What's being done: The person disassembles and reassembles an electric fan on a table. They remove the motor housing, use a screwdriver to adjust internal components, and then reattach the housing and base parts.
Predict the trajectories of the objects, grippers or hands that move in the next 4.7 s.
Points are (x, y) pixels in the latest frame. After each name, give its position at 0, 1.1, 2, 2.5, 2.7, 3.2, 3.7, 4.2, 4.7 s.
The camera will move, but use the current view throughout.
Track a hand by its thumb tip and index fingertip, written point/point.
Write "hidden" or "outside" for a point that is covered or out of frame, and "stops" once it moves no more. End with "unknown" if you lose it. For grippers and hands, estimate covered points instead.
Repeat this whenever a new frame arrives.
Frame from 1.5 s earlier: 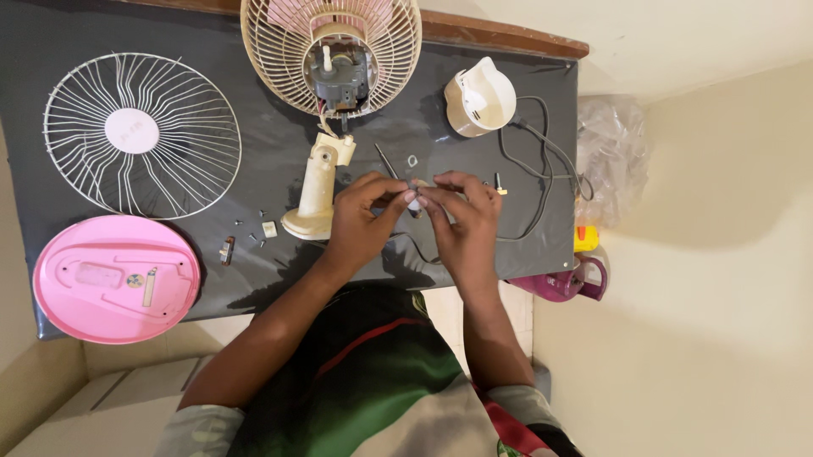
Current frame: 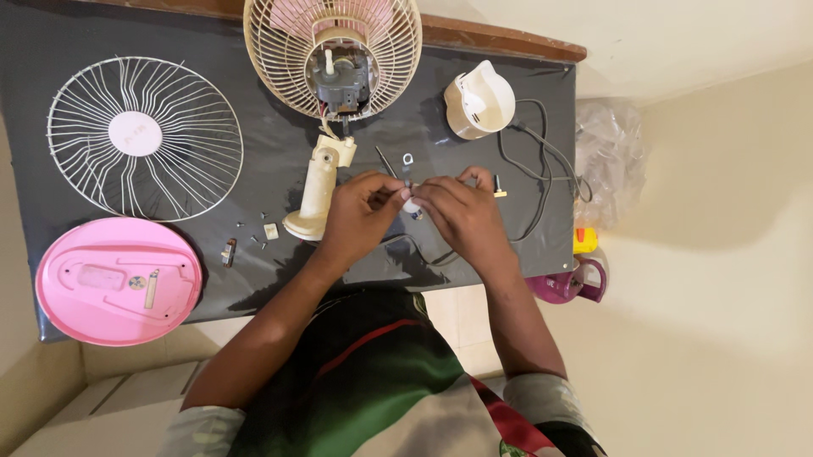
left hand: (407, 194)/(405, 190) (405, 193)/(402, 188) (407, 205)/(403, 202) (406, 203)/(405, 197) (407, 204)/(405, 201) (407, 203)/(406, 198) (408, 209)/(405, 206) stops
right hand: (415, 203)/(419, 192) (416, 203)/(419, 189) (420, 212)/(421, 208) (424, 210)/(419, 204) (418, 210)/(421, 200) (427, 211)/(424, 203) (422, 216)/(425, 210) (429, 213)/(423, 203) (422, 217)/(422, 207)

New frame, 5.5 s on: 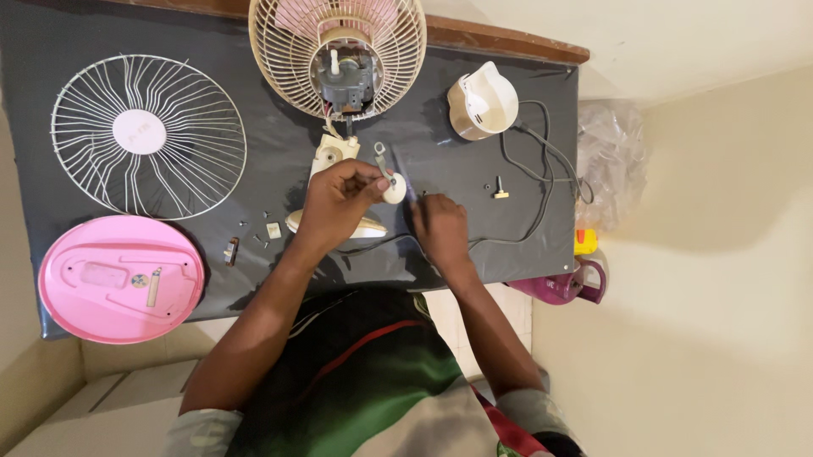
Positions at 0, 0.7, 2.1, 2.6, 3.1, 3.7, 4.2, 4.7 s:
blue-handled screwdriver: (408, 185) (477, 216) (473, 220) (471, 220) (466, 201) (458, 199) stops
left hand: (385, 183)/(385, 180) (394, 189)/(394, 182) (399, 188)/(396, 178) (401, 186)/(397, 179) (399, 188)/(396, 179) (394, 181)/(391, 172) stops
right hand: (414, 207)/(424, 208) (486, 232)/(498, 216) (481, 231)/(489, 222) (471, 237)/(492, 215) (478, 205)/(490, 199) (470, 205)/(479, 203) (463, 204)/(473, 193) (457, 208)/(472, 197)

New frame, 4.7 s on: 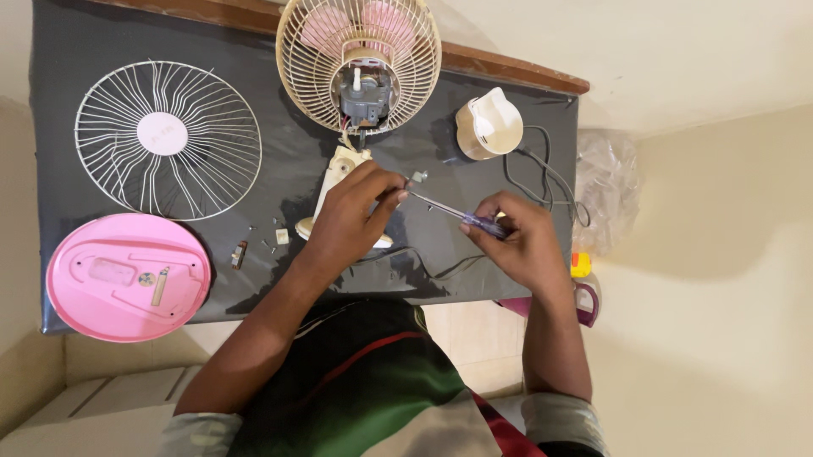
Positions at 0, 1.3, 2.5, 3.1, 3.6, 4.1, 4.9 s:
blue-handled screwdriver: (465, 217) (465, 212) (460, 219) (458, 218) (459, 217) (456, 218) (500, 181)
right hand: (465, 227)/(481, 218) (465, 220)/(477, 213) (460, 227)/(470, 227) (458, 234)/(472, 226) (457, 223)/(468, 216) (458, 223)/(467, 219) (484, 207)/(490, 198)

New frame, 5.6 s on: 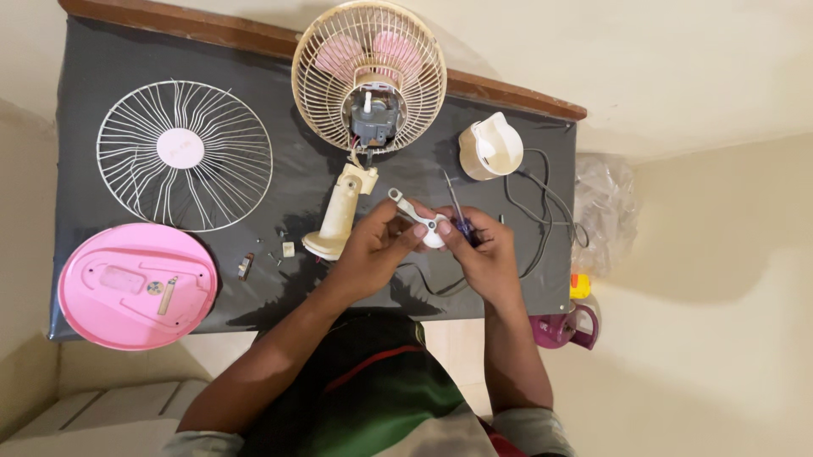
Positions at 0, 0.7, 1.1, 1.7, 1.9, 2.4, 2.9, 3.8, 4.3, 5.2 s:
white plastic gear with metal link arm: (432, 231) (420, 230) (400, 207) (411, 199) (406, 196) (400, 212) (388, 204) (386, 220) (395, 209) (379, 185)
blue-handled screwdriver: (456, 209) (445, 218) (424, 207) (436, 192) (433, 188) (428, 198) (459, 221) (451, 221) (426, 208) (405, 185)
left hand: (421, 231)/(428, 218) (400, 222)/(402, 196) (378, 242)/(387, 227) (384, 254)/(386, 223) (389, 247)/(395, 229) (398, 244)/(405, 229) (369, 222)/(374, 214) (381, 232)/(383, 224) (375, 238)/(381, 231) (368, 224)/(370, 215)
right hand: (442, 225)/(438, 215) (428, 229)/(427, 218) (418, 223)/(411, 212) (421, 199)/(417, 197) (416, 196)/(416, 188) (413, 202)/(404, 206) (450, 229)/(456, 218) (429, 226)/(435, 219) (411, 220)/(408, 214) (385, 195)/(388, 182)

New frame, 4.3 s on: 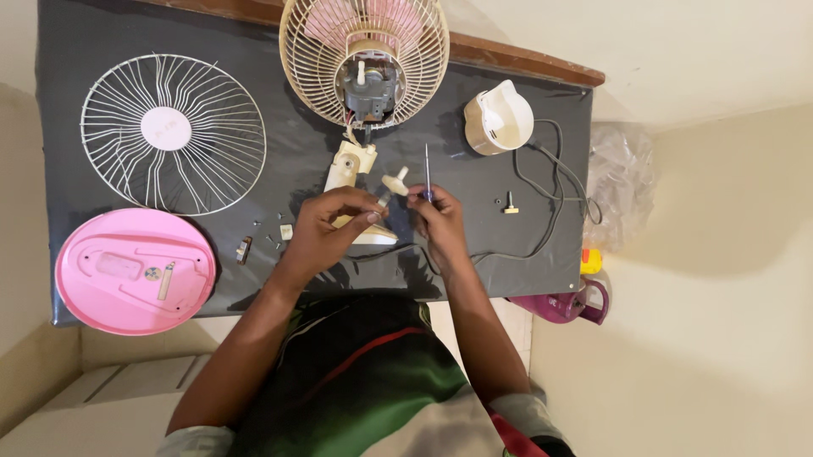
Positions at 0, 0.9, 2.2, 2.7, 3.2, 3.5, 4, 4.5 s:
white plastic gear with metal link arm: (395, 185) (378, 160) (374, 143) (381, 136) (376, 146) (376, 143) (372, 137) (378, 133)
blue-handled screwdriver: (428, 184) (406, 160) (396, 147) (404, 141) (398, 150) (398, 148) (397, 144) (404, 138)
cream plastic fan stand: (340, 182) (340, 182) (340, 182) (340, 182) (340, 182) (340, 182) (309, 213) (296, 220)
left hand: (374, 217)/(380, 209) (367, 202)/(368, 192) (355, 175)/(353, 160) (340, 161)/(316, 126) (355, 147)/(347, 132) (354, 146)/(351, 137) (365, 158)/(355, 139) (358, 178)/(364, 144)
right hand: (413, 197)/(410, 191) (385, 172)/(388, 157) (385, 149)/(390, 133) (395, 146)/(396, 129) (389, 152)/(392, 141) (391, 152)/(393, 138) (388, 143)/(390, 131) (392, 139)/(396, 126)

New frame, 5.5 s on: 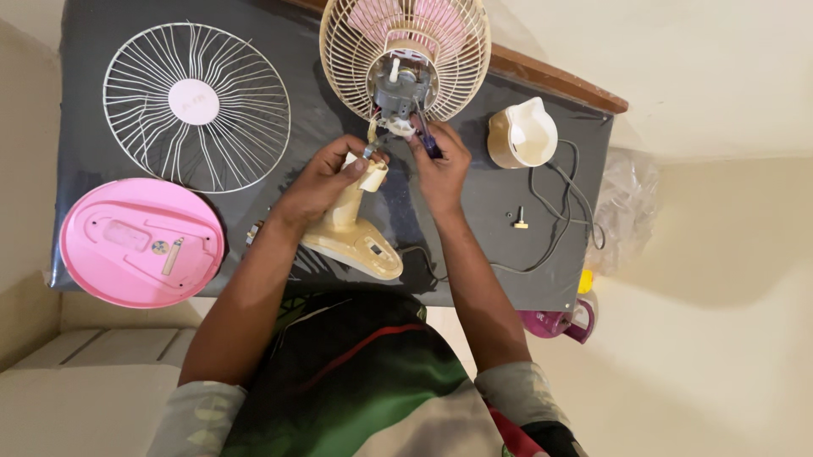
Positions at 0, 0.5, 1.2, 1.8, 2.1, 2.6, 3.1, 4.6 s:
blue-handled screwdriver: (426, 133) (431, 163) (380, 157) (371, 147) (369, 144) (367, 138) (374, 135) (388, 123)
fan head with motor, cage and pink blades: (404, 53) (404, 53) (404, 53) (404, 53) (404, 54) (390, 66) stops
left hand: (366, 161)/(374, 159) (374, 167)/(378, 161) (379, 184)/(376, 160) (381, 182)/(368, 164) (379, 176)/(371, 160) (377, 177)/(360, 164) (374, 169)/(363, 148) (364, 158)/(359, 143)
right hand: (410, 137)/(416, 121) (413, 157)/(418, 144) (389, 169)/(384, 148) (390, 162)/(375, 138) (389, 159)/(378, 141) (383, 152)/(379, 138) (383, 150)/(381, 135) (379, 141)/(381, 130)

